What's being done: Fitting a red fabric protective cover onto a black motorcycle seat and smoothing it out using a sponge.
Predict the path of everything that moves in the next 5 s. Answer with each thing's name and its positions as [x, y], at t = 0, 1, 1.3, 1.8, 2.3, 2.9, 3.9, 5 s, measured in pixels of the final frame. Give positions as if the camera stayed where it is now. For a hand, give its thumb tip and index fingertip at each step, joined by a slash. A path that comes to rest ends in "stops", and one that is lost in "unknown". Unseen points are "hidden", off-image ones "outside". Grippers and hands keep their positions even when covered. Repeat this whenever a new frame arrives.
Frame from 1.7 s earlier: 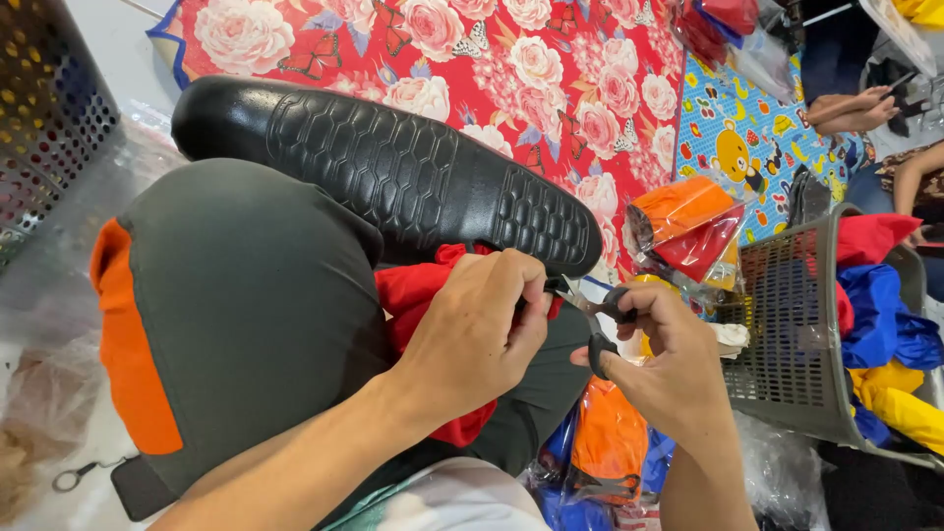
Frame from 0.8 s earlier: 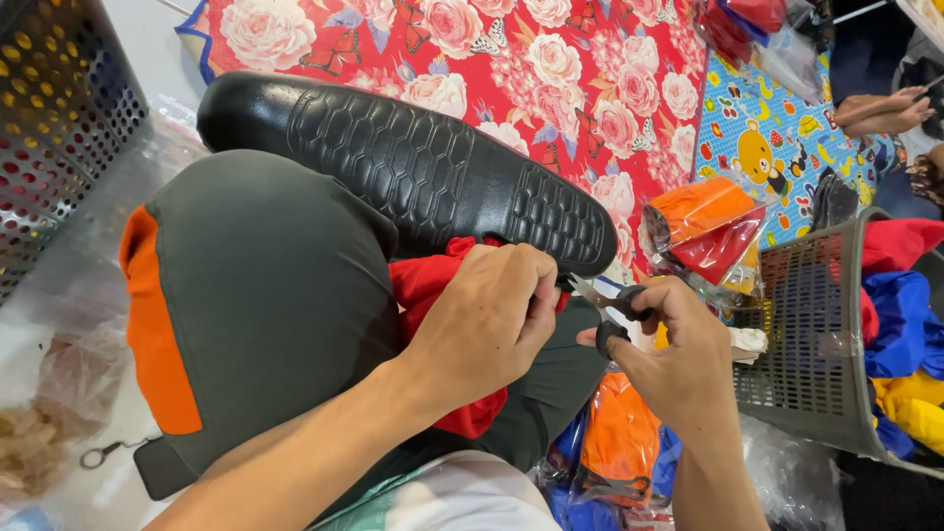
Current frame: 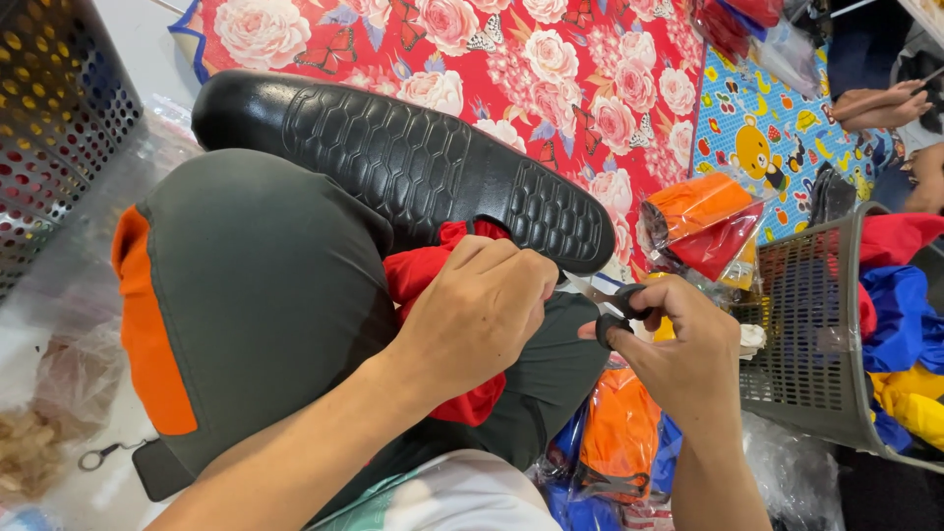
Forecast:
left hand: [528, 274]/[533, 297] [532, 270]/[532, 294] [532, 270]/[534, 291] [536, 269]/[534, 291] [546, 279]/[553, 249] [536, 274]/[555, 253] [530, 279]/[552, 262] [528, 274]/[550, 262]
right hand: [598, 327]/[642, 317] [608, 337]/[641, 308] [592, 330]/[645, 310] [612, 329]/[644, 318] [594, 339]/[635, 290] [605, 332]/[641, 308] [587, 331]/[630, 308] [577, 326]/[624, 311]

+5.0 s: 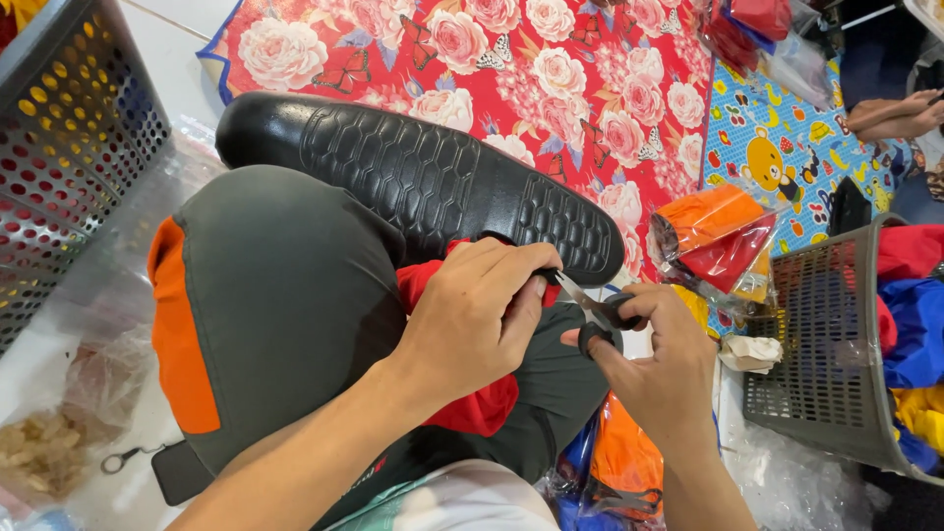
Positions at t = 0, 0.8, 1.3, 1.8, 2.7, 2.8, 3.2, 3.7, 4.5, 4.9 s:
black-handled scissors: [593, 308] [591, 305] [596, 304] [590, 305] [588, 303] [592, 300] [594, 299] [624, 298] [598, 301] [594, 303]
red fabric seat cover: [420, 295] [417, 295] [416, 294] [417, 288] [420, 286] [418, 286] [418, 286] [467, 392] stops
left hand: [531, 282]/[553, 270] [527, 279]/[551, 272] [529, 277]/[551, 273] [529, 273]/[551, 269] [528, 274]/[550, 265] [528, 276]/[549, 266] [532, 273]/[550, 267] [533, 270]/[553, 250] [537, 280]/[560, 260] [533, 280]/[556, 262]
right hand: [583, 334]/[629, 319] [585, 346]/[627, 321] [585, 335]/[633, 322] [565, 341]/[626, 321] [571, 333]/[626, 321] [577, 328]/[629, 318] [571, 336]/[632, 318] [592, 335]/[656, 305] [593, 339]/[641, 315] [581, 333]/[634, 319]

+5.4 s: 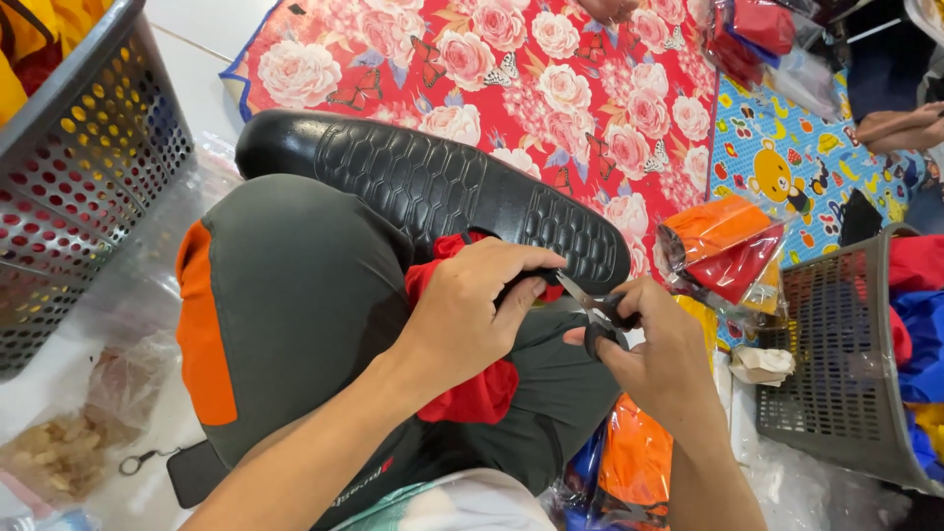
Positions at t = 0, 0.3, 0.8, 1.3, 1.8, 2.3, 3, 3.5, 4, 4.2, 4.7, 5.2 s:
black-handled scissors: [593, 307] [590, 307] [597, 299] [592, 302] [587, 305] [601, 301] [591, 298] [586, 308] [658, 329] [652, 349] [627, 353] hidden
red fabric seat cover: [475, 388] [480, 388] [480, 384] [478, 386] [475, 384] [482, 382] [478, 381] [491, 382] [524, 387] [536, 378] [383, 228] [313, 247]
left hand: [537, 281]/[558, 264] [542, 281]/[561, 262] [544, 277]/[559, 253] [543, 281]/[560, 257] [534, 280]/[554, 258] [542, 281]/[560, 255] [534, 276]/[556, 255] [536, 284]/[555, 258] [521, 325]/[552, 318] [492, 314]/[547, 292] [444, 52]/[413, 38] [377, 116]/[396, 94]
right hand: [569, 339]/[635, 323] [565, 333]/[626, 322] [575, 342]/[630, 304] [572, 340]/[630, 316] [562, 340]/[630, 326] [617, 332]/[647, 321] [578, 334]/[633, 310] [580, 337]/[626, 326] [644, 319]/[653, 346] [642, 336]/[648, 361] [628, 370]/[623, 376] [626, 367]/[622, 373]

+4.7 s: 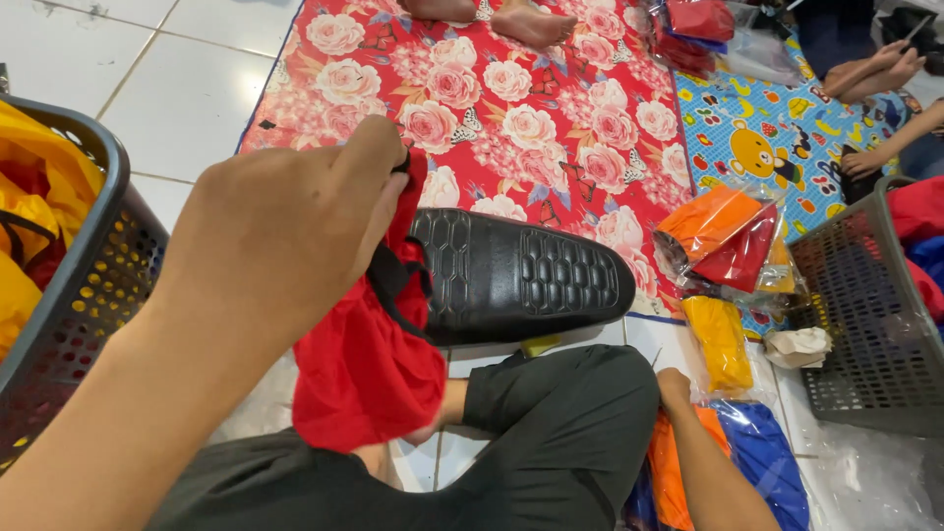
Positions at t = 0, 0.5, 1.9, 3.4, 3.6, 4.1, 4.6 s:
red fabric seat cover: [369, 347] [313, 372] [457, 358] [489, 274] [484, 294] [492, 287] [529, 263]
left hand: [388, 177]/[356, 178] [345, 238]/[358, 215] [452, 270]/[490, 237] [362, 209]/[373, 224] [418, 271]/[409, 243] [363, 289]/[403, 254] [279, 235]/[310, 179]
right hand: [661, 380]/[659, 387] [659, 379]/[656, 385] [522, 294]/[531, 281] [669, 244]/[672, 174] [702, 257]/[712, 184] [756, 271]/[750, 212] [792, 248]/[818, 231]

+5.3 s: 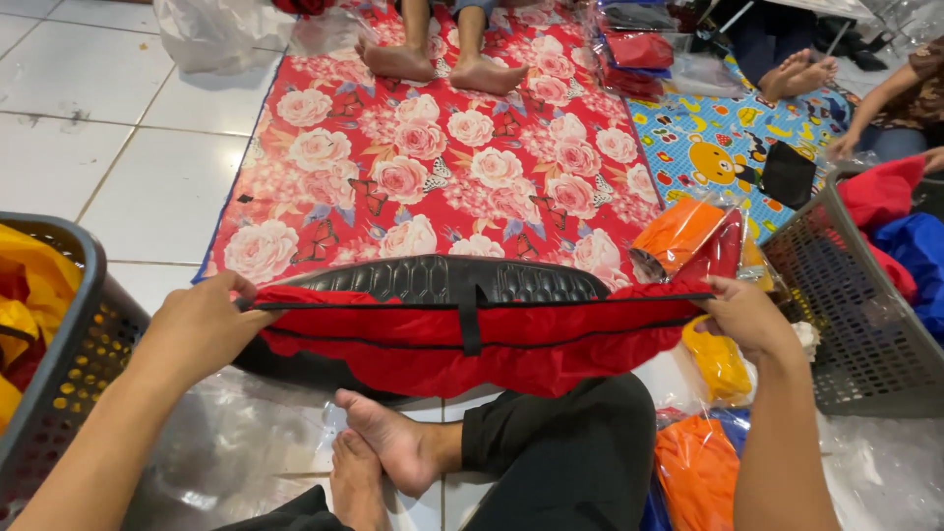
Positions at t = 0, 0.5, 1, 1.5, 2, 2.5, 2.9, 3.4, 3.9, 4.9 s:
red fabric seat cover: [479, 336] [445, 267] [415, 264] [474, 235] [499, 267] [495, 285] [496, 288] [482, 281] [468, 319] [490, 307]
black motorcycle seat: [428, 302] [428, 302] [428, 302] [428, 302] [428, 302] [428, 302] [428, 302] [428, 302] [388, 316] [408, 319]
left hand: [278, 310]/[253, 302] [276, 245]/[278, 248] [240, 274]/[222, 251] [331, 259]/[320, 242] [399, 247]/[386, 233] [379, 281]/[378, 267] [390, 275]/[387, 271] [358, 296]/[370, 272] [350, 283]/[349, 275] [364, 296]/[355, 270]
right hand: [697, 300]/[680, 298] [633, 282]/[639, 276] [615, 255]/[615, 247] [626, 232]/[614, 233] [622, 283]/[622, 278] [612, 323]/[610, 313] [617, 346]/[614, 335] [494, 338]/[501, 319] [480, 408]/[480, 401] [508, 372]/[517, 367]

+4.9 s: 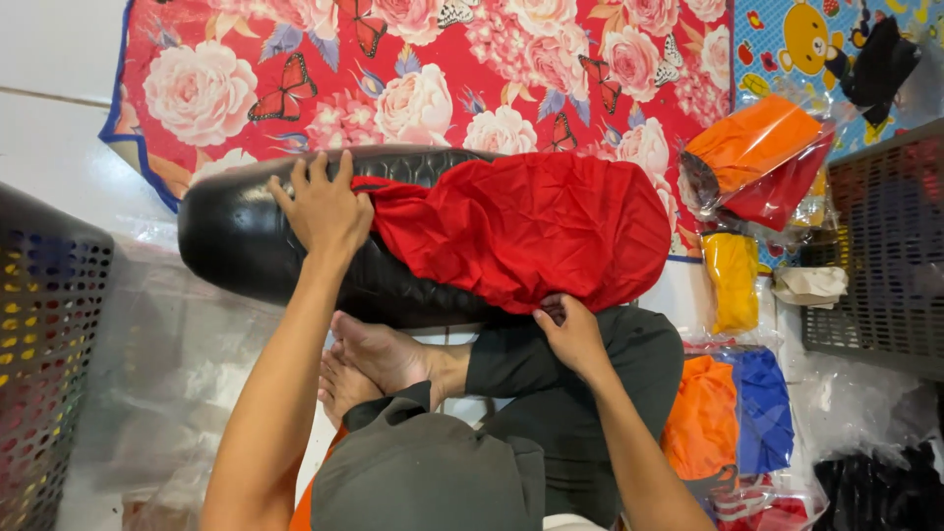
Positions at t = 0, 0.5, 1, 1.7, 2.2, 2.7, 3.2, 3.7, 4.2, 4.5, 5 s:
red fabric seat cover: [524, 232] [535, 233] [535, 227] [538, 230] [536, 226] [524, 226] [512, 236] [502, 237] [493, 230] [489, 232] [481, 243]
black motorcycle seat: [420, 239] [442, 250] [447, 239] [466, 244] [452, 237] [433, 231] [425, 237] [411, 242] [400, 230] [395, 228] [392, 232]
left hand: [360, 195]/[346, 156] [343, 212]/[352, 171] [341, 210]/[350, 168] [325, 221]/[351, 178] [329, 204]/[352, 158] [329, 202]/[356, 152] [320, 201]/[350, 161] [322, 202]/[347, 163] stops
right hand: [536, 313]/[543, 303] [649, 450]/[670, 419] unknown

